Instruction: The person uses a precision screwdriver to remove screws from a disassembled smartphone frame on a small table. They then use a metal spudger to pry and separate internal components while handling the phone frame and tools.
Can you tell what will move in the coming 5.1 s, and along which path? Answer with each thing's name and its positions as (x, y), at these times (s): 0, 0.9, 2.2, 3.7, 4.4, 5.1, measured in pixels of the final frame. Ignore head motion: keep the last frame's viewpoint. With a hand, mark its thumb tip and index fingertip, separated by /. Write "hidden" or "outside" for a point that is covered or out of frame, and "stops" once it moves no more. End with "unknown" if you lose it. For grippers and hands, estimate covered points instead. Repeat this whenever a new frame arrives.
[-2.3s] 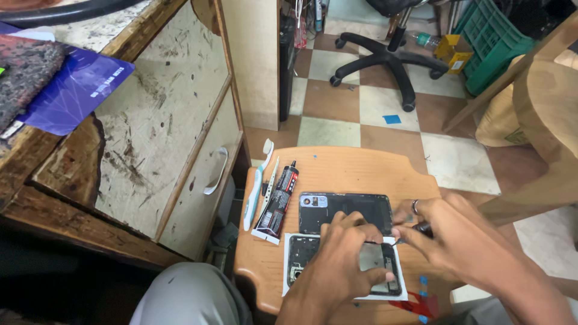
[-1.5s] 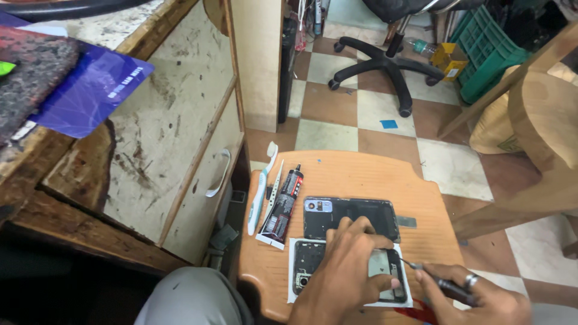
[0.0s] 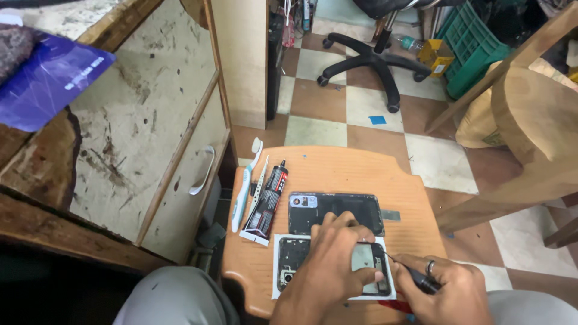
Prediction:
precision screwdriver: (418, 278) (399, 270) stops
flat metal spudger: (391, 215) (391, 215) (387, 240) (385, 243) (410, 234) (389, 238)
right hand: (395, 266)/(400, 254) (395, 220)/(399, 203) (390, 243)/(390, 250) (391, 247)/(393, 255) (415, 240)/(413, 241) (400, 242)/(400, 233)

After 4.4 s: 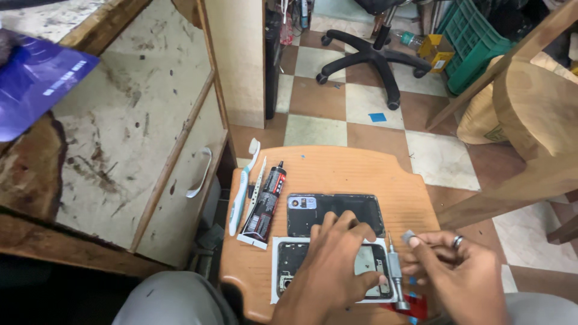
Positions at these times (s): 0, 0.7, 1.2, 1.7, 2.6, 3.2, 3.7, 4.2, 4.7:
flat metal spudger: (408, 237) (387, 242) stops
right hand: (414, 243)/(412, 244) (398, 245)/(398, 236) (394, 243)/(396, 243) (394, 246)/(396, 245) (394, 244)/(394, 243) stops

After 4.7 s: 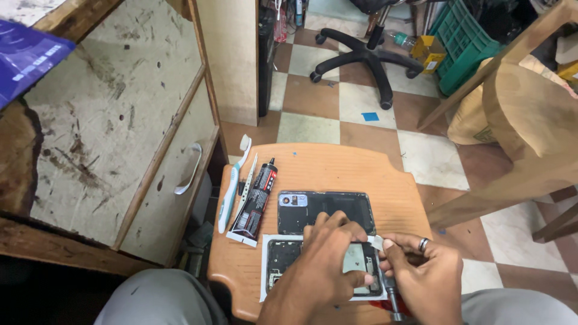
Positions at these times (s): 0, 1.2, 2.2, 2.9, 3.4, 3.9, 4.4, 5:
left hand: (368, 286)/(360, 243) (368, 289)/(363, 245) (370, 246)/(375, 238) (367, 268)/(365, 243) stops

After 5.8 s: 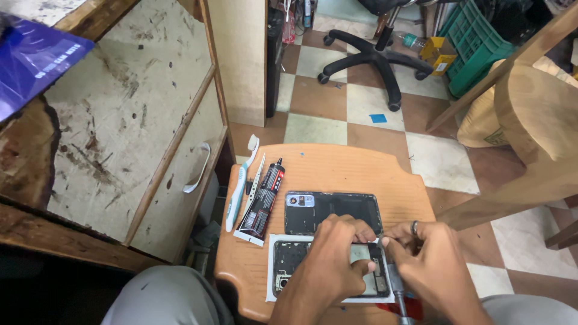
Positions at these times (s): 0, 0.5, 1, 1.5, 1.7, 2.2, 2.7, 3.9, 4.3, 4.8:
left hand: (373, 269)/(370, 243) (373, 264)/(363, 233) (373, 267)/(354, 225) stops
right hand: (384, 239)/(391, 245) (386, 242)/(385, 238) (398, 264)/(378, 240) (389, 242)/(390, 239) (385, 240)/(397, 250) (389, 242)/(391, 245) (389, 244)/(389, 249) stops

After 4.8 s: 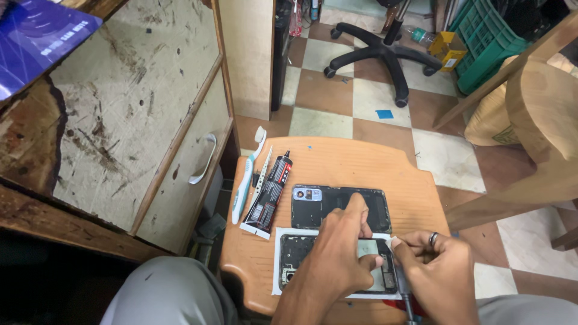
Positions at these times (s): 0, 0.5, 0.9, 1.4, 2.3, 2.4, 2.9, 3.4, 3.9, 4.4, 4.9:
right hand: (395, 242)/(396, 247) (398, 241)/(398, 246) (398, 244)/(399, 248) (392, 239)/(399, 243) (401, 237)/(404, 244) (406, 236)/(409, 241) (399, 239)/(399, 239) (396, 241)/(395, 243) (398, 241)/(395, 247) stops

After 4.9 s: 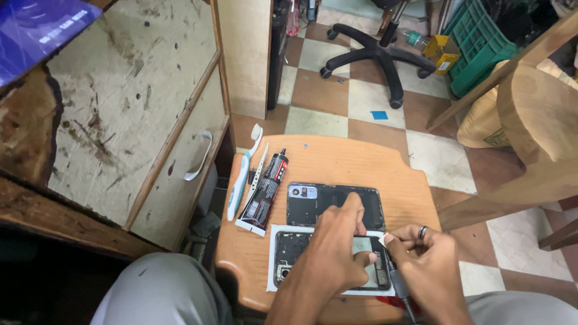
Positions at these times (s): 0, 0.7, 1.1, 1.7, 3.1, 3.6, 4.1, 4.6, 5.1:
precision screwdriver: (400, 286) (400, 286) (400, 286) (400, 286) (428, 227) (419, 234) (410, 219) (395, 214) (403, 214)
flat metal spudger: (384, 239) (382, 239) (383, 239) (400, 221) (399, 221) (399, 221) hidden hidden hidden
left hand: (371, 261)/(357, 225) (370, 263)/(357, 223) (371, 262)/(357, 224) (372, 261)/(358, 224) (372, 258)/(373, 219) (368, 260)/(376, 235) (370, 261)/(377, 234) (367, 260)/(371, 229) (369, 256)/(373, 230)
right hand: (388, 240)/(386, 246) (386, 237)/(387, 243) (389, 236)/(387, 244) (404, 222)/(410, 224) (441, 229)/(436, 228) (431, 232)/(426, 229) (389, 233)/(398, 219) (375, 226)/(389, 216) (389, 232)/(396, 216)

